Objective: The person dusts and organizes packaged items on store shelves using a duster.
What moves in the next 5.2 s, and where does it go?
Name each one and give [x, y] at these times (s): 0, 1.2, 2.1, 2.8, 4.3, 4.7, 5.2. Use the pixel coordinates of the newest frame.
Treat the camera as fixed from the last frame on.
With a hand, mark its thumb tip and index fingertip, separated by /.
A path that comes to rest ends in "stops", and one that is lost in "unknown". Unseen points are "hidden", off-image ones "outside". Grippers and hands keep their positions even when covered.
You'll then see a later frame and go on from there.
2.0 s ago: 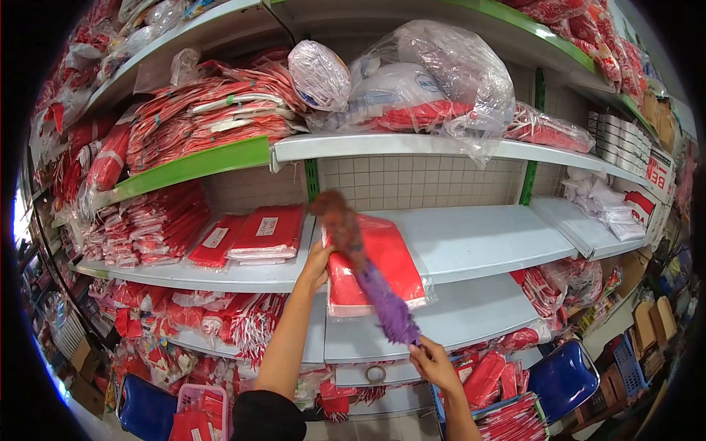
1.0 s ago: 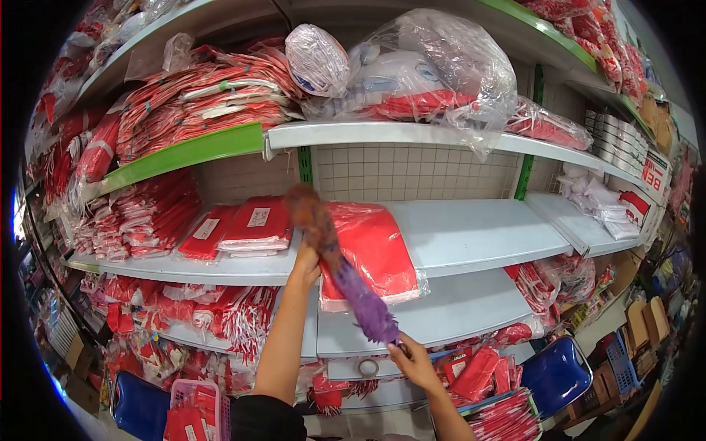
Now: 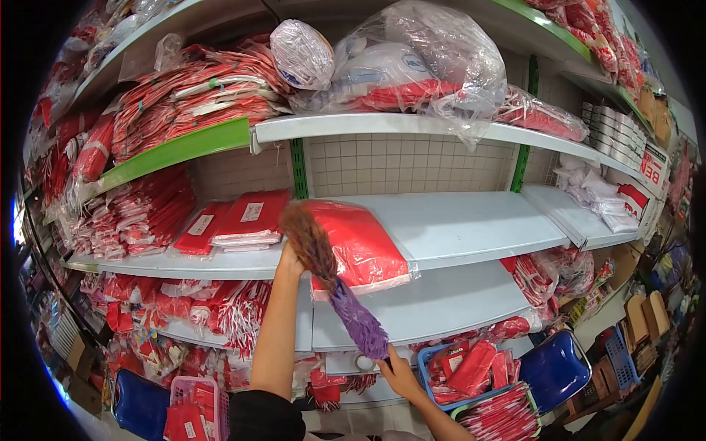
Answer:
purple and brown feather duster: [343, 295] [402, 233] [413, 225] stops
labeled red cloth pack in clear plastic: [355, 249] [348, 251] [353, 252] [311, 251] [257, 212] stops
left hand: [300, 222]/[313, 220] [303, 219]/[316, 219] [319, 230]/[328, 228] [212, 243]/[248, 228] [206, 222]/[207, 219] [198, 279]/[194, 268] outside
right hand: [382, 358]/[388, 344] [411, 302]/[412, 292] [355, 263]/[365, 240] [348, 249]/[327, 232] [283, 201]/[289, 192] [255, 313]/[253, 312] [358, 427]/[363, 425]

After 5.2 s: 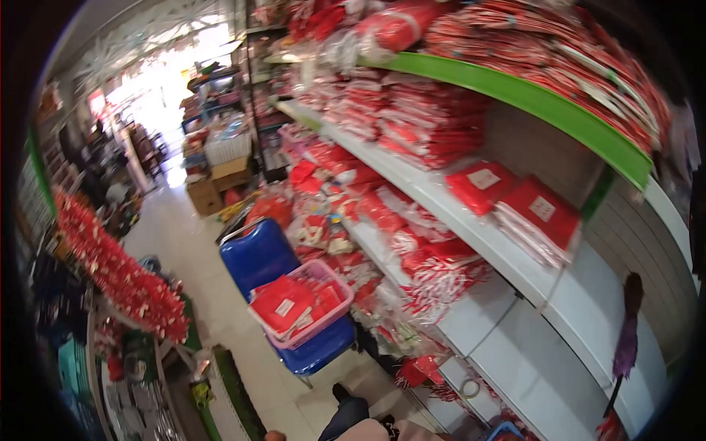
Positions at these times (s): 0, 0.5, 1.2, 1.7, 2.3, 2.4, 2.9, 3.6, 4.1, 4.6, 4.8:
purple and brown feather duster: [627, 342] [627, 342] [627, 342] [627, 342] [627, 342] [627, 342] [627, 342] [627, 342] [629, 343] [584, 336] [597, 351]
labeled red cloth pack in clear plastic: [282, 303] [282, 303] [282, 303] [284, 303] [301, 281] [305, 273] [349, 246] [548, 289] [604, 314] [606, 326] [601, 321]
left hand: [281, 432]/[278, 432] [277, 423]/[276, 426] [270, 332]/[267, 334] [271, 318]/[266, 321] [279, 291]/[276, 283] [277, 278]/[279, 270] [317, 246]/[329, 236] [526, 280]/[535, 276] [607, 288]/[610, 283] stops
right hand: [406, 426]/[409, 428] [385, 384]/[389, 385] [314, 304]/[314, 297] [310, 302]/[312, 297] [330, 278]/[330, 275] [336, 274]/[337, 268] [363, 289]/[370, 272] [554, 407]/[548, 405] [618, 383]/[634, 377] [566, 410]/[556, 421] [565, 411]/[554, 425]

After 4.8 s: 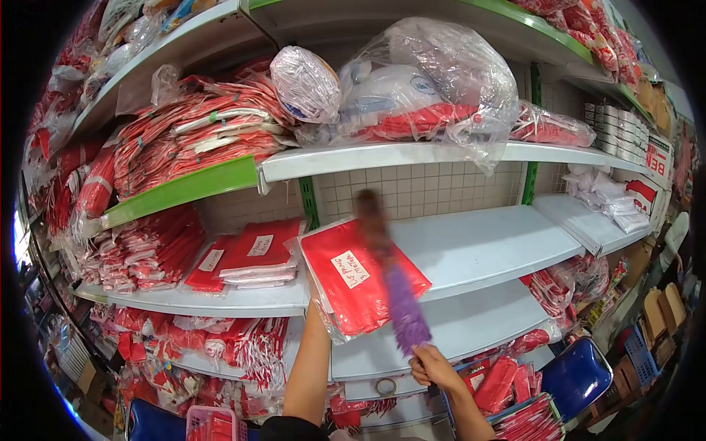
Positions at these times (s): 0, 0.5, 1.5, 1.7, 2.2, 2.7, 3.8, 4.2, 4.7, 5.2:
purple and brown feather duster: [398, 287] [353, 290] [355, 290] [390, 287] [385, 311] [388, 275] [344, 302] [437, 292] [453, 232] [483, 218]
labeled red cloth pack in clear plastic: [360, 275] [370, 274] [368, 274] [362, 278] [362, 280] [361, 280] [368, 276] [363, 279] [410, 314] [463, 313]
left hand: [333, 249]/[339, 243] [332, 267]/[338, 260] [328, 252]/[336, 248] [329, 254]/[337, 249] [331, 262]/[339, 258] [332, 262]/[340, 257] [333, 257]/[342, 254] [336, 244]/[346, 242] [369, 289]/[375, 290] [404, 289]/[421, 307]
right hand: [413, 347]/[420, 362] [393, 336]/[400, 349] [381, 343]/[384, 355] [396, 350]/[399, 360] [406, 369]/[411, 380] [407, 333]/[413, 343] [381, 363]/[387, 366] [431, 361]/[435, 369] [450, 332]/[449, 316] [469, 327]/[468, 310]

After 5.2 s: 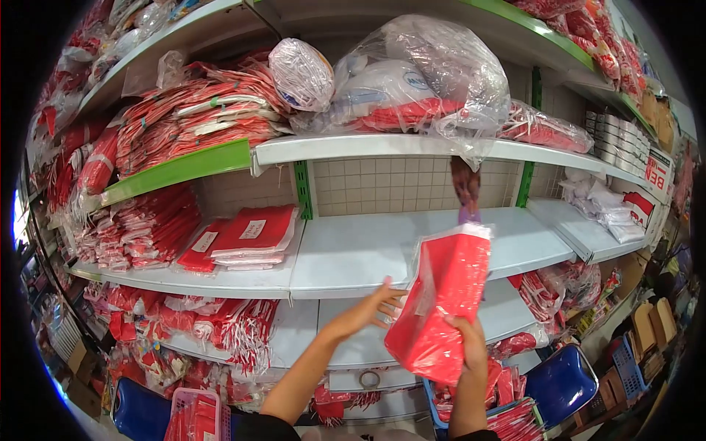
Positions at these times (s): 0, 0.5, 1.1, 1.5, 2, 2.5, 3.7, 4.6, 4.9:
purple and brown feather duster: [468, 212] [372, 285] [345, 277] [344, 269] [391, 284] [378, 277] [418, 249] stops
labeled red cloth pack in clear plastic: [441, 303] [358, 249] [359, 255] [360, 258] [346, 257] [348, 257] [322, 266] [286, 243] [262, 217]
left hand: [385, 277]/[402, 296] [317, 228]/[353, 230] [307, 230]/[336, 229] [306, 224]/[335, 222] [309, 245]/[337, 242] [310, 244]/[338, 240] [302, 231]/[309, 238] [233, 264]/[230, 247] [240, 264]/[239, 255]
right hand: [447, 318]/[448, 302] [398, 354]/[403, 364] [379, 335]/[383, 345] [376, 319]/[379, 332] [393, 350]/[395, 361] [387, 344]/[390, 354] [336, 251]/[321, 248] [317, 237]/[303, 232] [282, 205]/[273, 206]

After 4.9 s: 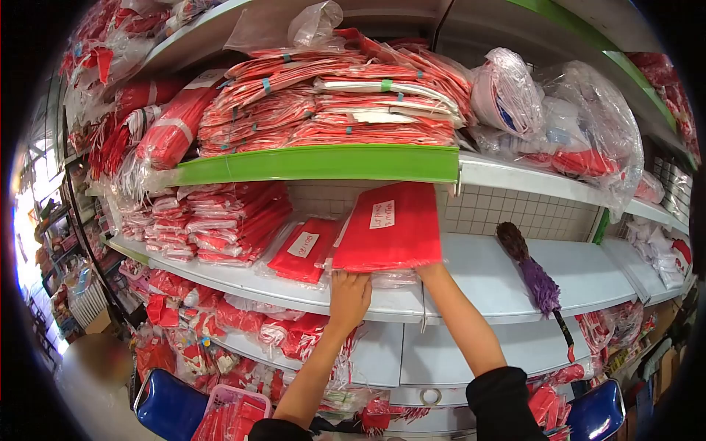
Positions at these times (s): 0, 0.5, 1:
labeled red cloth pack in clear plastic: [388, 228] [374, 238] [377, 236]
right hand: [417, 219]/[401, 217] [407, 234]/[417, 218] [406, 246]/[410, 226]

